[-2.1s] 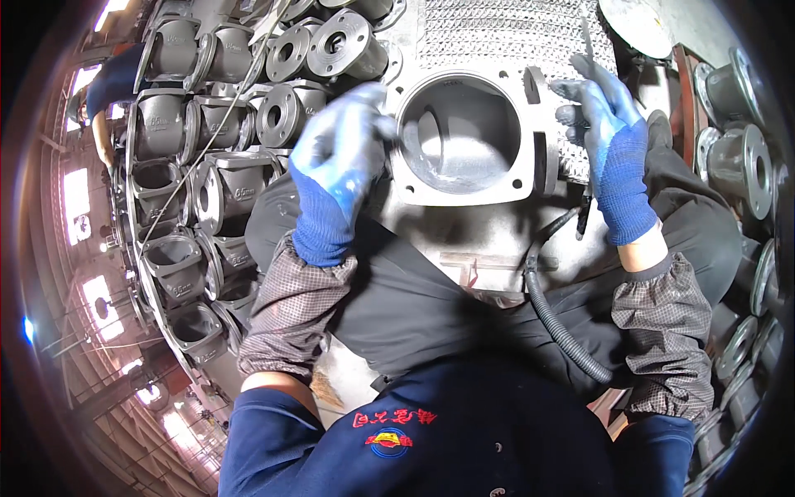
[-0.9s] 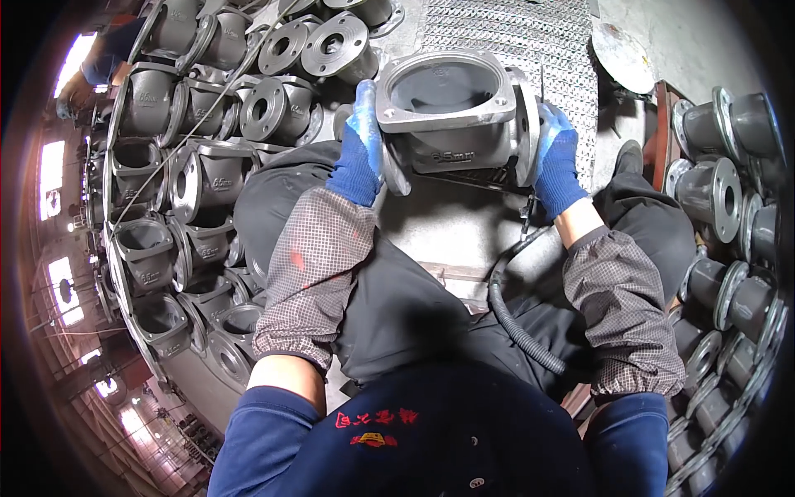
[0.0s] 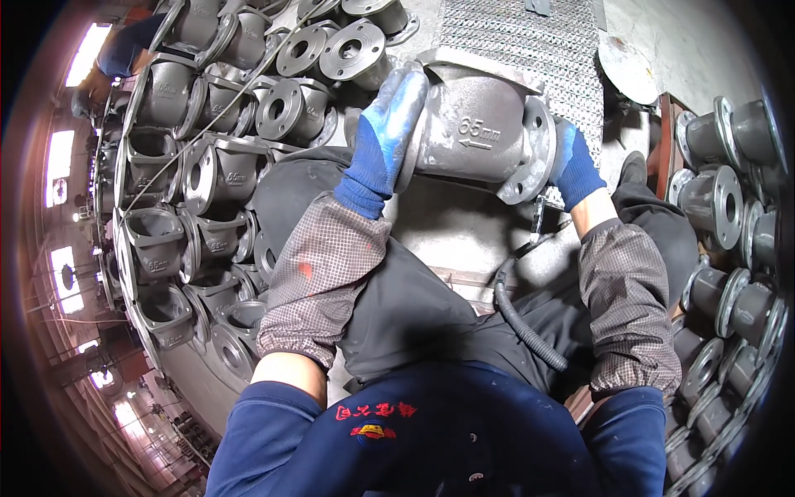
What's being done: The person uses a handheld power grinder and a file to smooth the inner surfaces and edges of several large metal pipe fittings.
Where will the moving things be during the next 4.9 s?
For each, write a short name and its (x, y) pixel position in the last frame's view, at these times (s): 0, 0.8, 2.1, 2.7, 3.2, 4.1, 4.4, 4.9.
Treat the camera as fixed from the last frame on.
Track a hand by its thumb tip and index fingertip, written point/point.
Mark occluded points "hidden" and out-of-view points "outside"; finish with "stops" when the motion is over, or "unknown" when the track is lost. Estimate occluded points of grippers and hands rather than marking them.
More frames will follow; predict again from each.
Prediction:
gray flanged metal pipe fitting: (475, 127) (481, 129) (506, 125) stops
handheld grinder with ribbed hose: (542, 240) (542, 240) (537, 250) (451, 247) (417, 257) (411, 257) (413, 253) (404, 257)
flat metal file: (543, 205) (547, 221) (672, 160) (515, 210) (490, 204) (483, 203) (483, 203) (500, 229)
left hand: (416, 102)/(420, 70) (407, 77)/(431, 82) (539, 252)/(539, 259) (464, 248)/(467, 224) (436, 235)/(446, 216) (429, 229)/(439, 210) (429, 228)/(438, 208) (417, 229)/(431, 208)
right hand: (530, 140)/(534, 126) (568, 133)/(546, 125) (666, 157)/(643, 132) (519, 218)/(512, 187) (480, 201)/(480, 173) (477, 213)/(476, 171) (473, 207)/(474, 173) (487, 209)/(481, 203)

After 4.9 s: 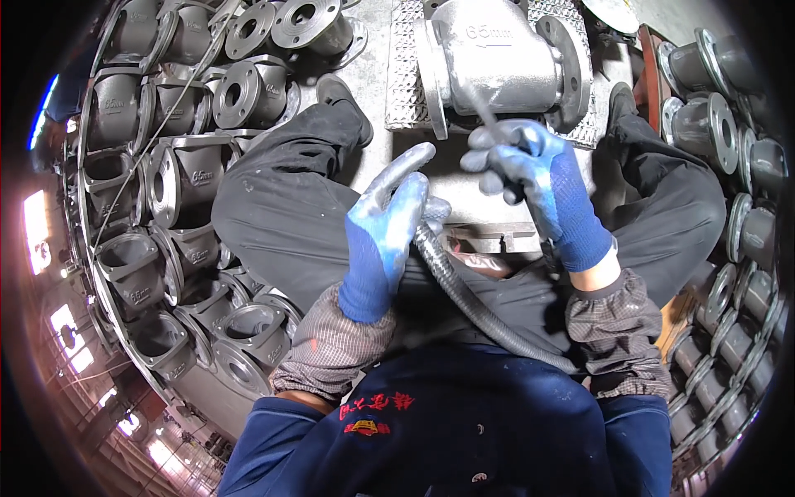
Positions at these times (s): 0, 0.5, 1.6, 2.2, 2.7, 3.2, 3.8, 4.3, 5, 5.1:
handheld grinder with ribbed hose: (412, 217) (437, 140) (492, 123) (478, 100) (467, 130) (470, 121) (474, 127) (480, 147) (473, 131) (469, 127)
flat metal file: (512, 168) (493, 155) (541, 145) (511, 93) (513, 146) (514, 141) (517, 153) (526, 165) (507, 157) (505, 153)
left hand: (419, 182)/(429, 157) (457, 249)/(483, 256) (435, 126)/(453, 118) (419, 134)/(439, 127) (457, 147)/(457, 126) (470, 144)/(484, 140) (474, 140)/(486, 143) (488, 135)/(509, 150) (477, 129)/(497, 137) (468, 122)/(496, 134)
right hand: (494, 147)/(484, 142) (479, 187)/(456, 186) (504, 141)/(480, 166) (490, 122)/(479, 113) (483, 143)/(463, 169) (479, 156)/(465, 149) (489, 148)/(475, 165) (500, 160)/(484, 163) (485, 155)/(476, 169) (479, 148)/(466, 162)

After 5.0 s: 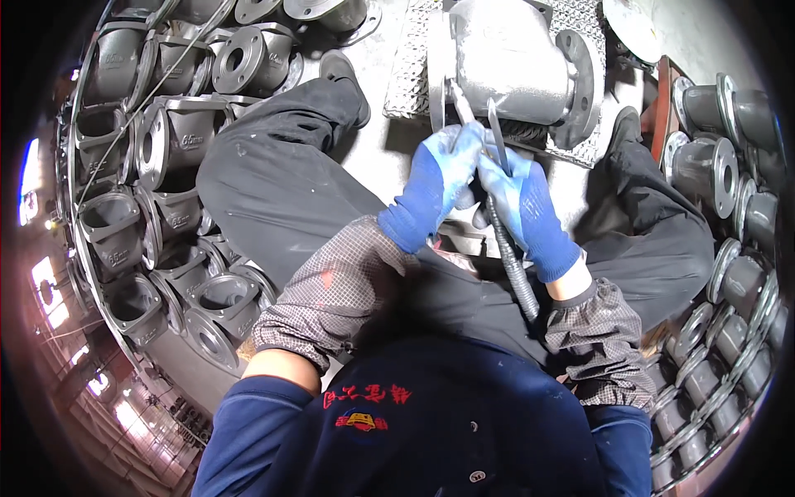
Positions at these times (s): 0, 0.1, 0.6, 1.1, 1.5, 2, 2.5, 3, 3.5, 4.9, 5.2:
handheld grinder with ribbed hose: (473, 132) (470, 128) (478, 135) (507, 218) (491, 213) (488, 210) (488, 211) (489, 211) (490, 212) (497, 171) (522, 83)
flat metal file: (504, 164) (502, 160) (532, 164) (528, 137) (569, 107) (593, 96) (601, 79) (600, 83) (595, 60) (621, 136) (577, 222)
left hand: (478, 131)/(497, 142) (471, 123)/(497, 139) (491, 142)/(506, 160) (532, 247)/(539, 264) (514, 236)/(527, 249) (511, 227)/(523, 246) (509, 229)/(522, 247) (510, 230)/(523, 245) (512, 231)/(523, 247) (509, 172)/(499, 136) (532, 95)/(512, 94)
right hand: (481, 158)/(471, 170) (477, 151)/(461, 162) (507, 167)/(489, 171) (520, 120)/(511, 96) (548, 84)/(520, 55) (536, 81)/(516, 66) (533, 76)/(509, 65) (537, 82)/(527, 74) (531, 54)/(496, 45) (617, 93)/(593, 77) (571, 211)/(570, 184)

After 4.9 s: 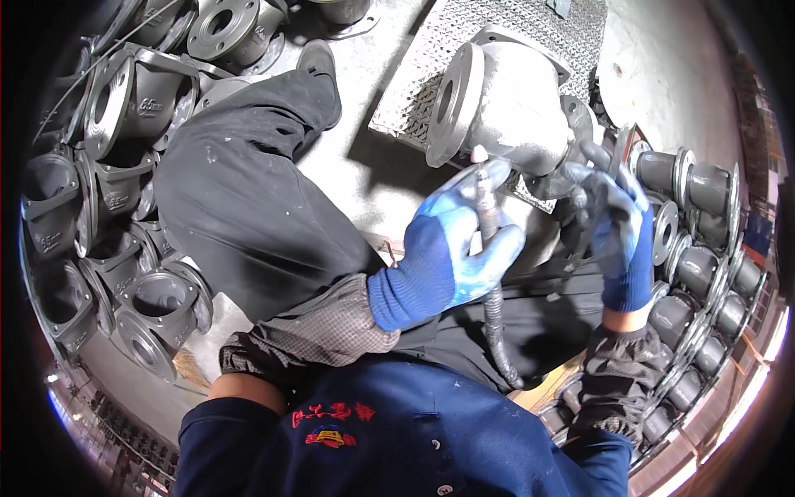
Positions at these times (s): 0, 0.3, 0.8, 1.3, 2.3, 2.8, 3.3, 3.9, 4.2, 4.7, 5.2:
gray flanged metal pipe fitting: (512, 104) (511, 103) (521, 116) (521, 116) (521, 116) (521, 116) (521, 116) (518, 110) (531, 121) (514, 124) (489, 126)
handheld grinder with ribbed hose: (487, 214) (523, 136) (404, 207) (361, 180) (355, 180) (358, 177) (417, 151) (643, 179) (584, 159) (576, 162) (564, 142)
flat metal file: (601, 205) (535, 262) (506, 212) (459, 186) (453, 210) (480, 208) (498, 211) (639, 212) (584, 188) (568, 181) (564, 170)
left hand: (498, 217)/(495, 182) (530, 150)/(509, 142) (431, 206)/(439, 201) (391, 193)/(413, 194) (376, 184)/(408, 189) (385, 174)/(404, 184) (444, 147)/(456, 153) (467, 147)/(461, 110) (468, 40)/(473, 42) (468, 34)/(475, 42) (427, 30)/(449, 48)
right hand: (612, 173)/(588, 148) (533, 252)/(533, 227) (499, 197)/(503, 164) (451, 165)/(472, 138) (467, 173)/(454, 139) (494, 154)/(480, 129) (479, 203)/(464, 209) (639, 192)/(627, 166) (589, 156)/(574, 144) (563, 151)/(558, 135) (566, 128)/(544, 122)

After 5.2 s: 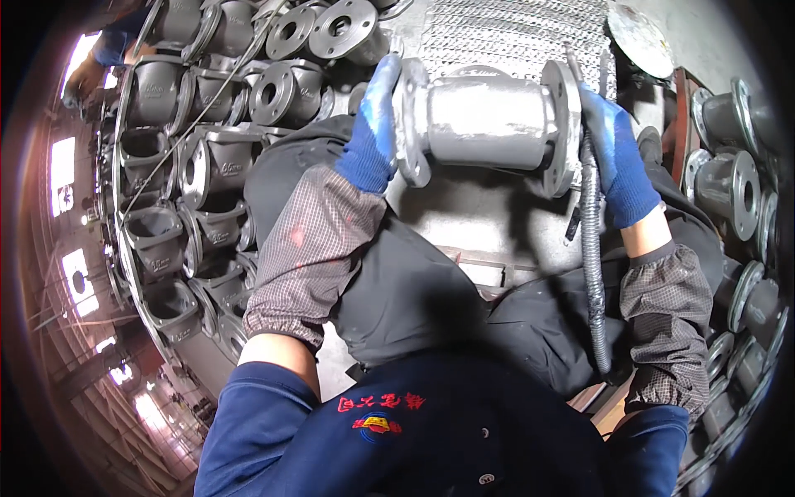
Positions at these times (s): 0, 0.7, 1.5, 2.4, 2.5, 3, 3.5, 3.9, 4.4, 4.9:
gray flanged metal pipe fitting: (484, 122) (484, 101) (510, 102) (506, 103) (504, 103) (507, 102) (509, 102) (507, 104) (500, 105) (493, 104)
handheld grinder with ribbed hose: (584, 112) (553, 120) (451, 162) (447, 156) (443, 147) (443, 154) (445, 161) (450, 165) (453, 161) (450, 150)
flat metal file: (594, 143) (584, 183) (482, 208) (478, 201) (473, 199) (476, 211) (476, 215) (486, 220) (490, 201) (488, 181)
left hand: (392, 61)/(424, 65) (389, 43)/(425, 56) (407, 49)/(432, 67) (400, 53)/(425, 68) (402, 49)/(427, 62) (403, 51)/(433, 69) (408, 54)/(436, 71) (405, 52)/(430, 70) (397, 56)/(431, 63) (387, 63)/(417, 63)
right hand: (577, 96)/(557, 97) (555, 141)/(535, 131) (454, 176)/(441, 177) (451, 165)/(438, 170) (450, 151)/(430, 157) (461, 169)/(432, 170) (458, 177)/(431, 175) (466, 182)/(442, 183) (465, 180)/(441, 180) (460, 163)/(440, 172)

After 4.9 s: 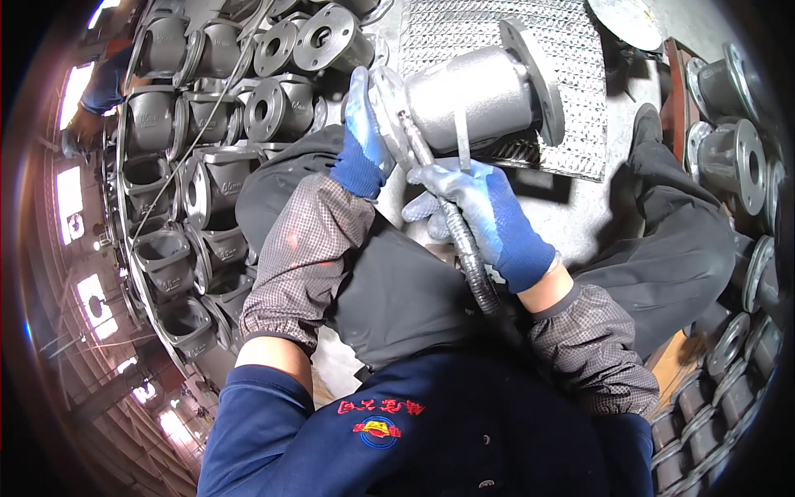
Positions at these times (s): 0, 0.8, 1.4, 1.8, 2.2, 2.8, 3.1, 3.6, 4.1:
gray flanged metal pipe fitting: (470, 99) (477, 102) (470, 110) (438, 96) (437, 78) (430, 61) (432, 61) (436, 61) (499, 68)
handheld grinder with ribbed hose: (424, 154) (577, 115) (585, 111) (562, 72) (550, 81) (583, 48) (569, 74) (598, 44) (632, 48)
flat metal file: (466, 180) (587, 115) (581, 132) (577, 115) (563, 107) (628, 87) (617, 90) (637, 76) (654, 102)
left hand: (358, 74)/(389, 70) (368, 82)/(397, 75) (411, 89)/(418, 45) (351, 43)/(353, 13) (350, 16)/(358, 1) (341, 6)/(353, 6) (340, 8)/(356, 5) (349, 6)/(361, 7) (496, 30)/outside
right hand: (433, 166)/(418, 176) (561, 70)/(556, 74) (565, 65)/(546, 60) (565, 59)/(542, 55) (541, 85)/(526, 64) (601, 55)/(574, 60) (580, 72)/(568, 85) (614, 53)/(586, 52) (649, 54)/(612, 41)

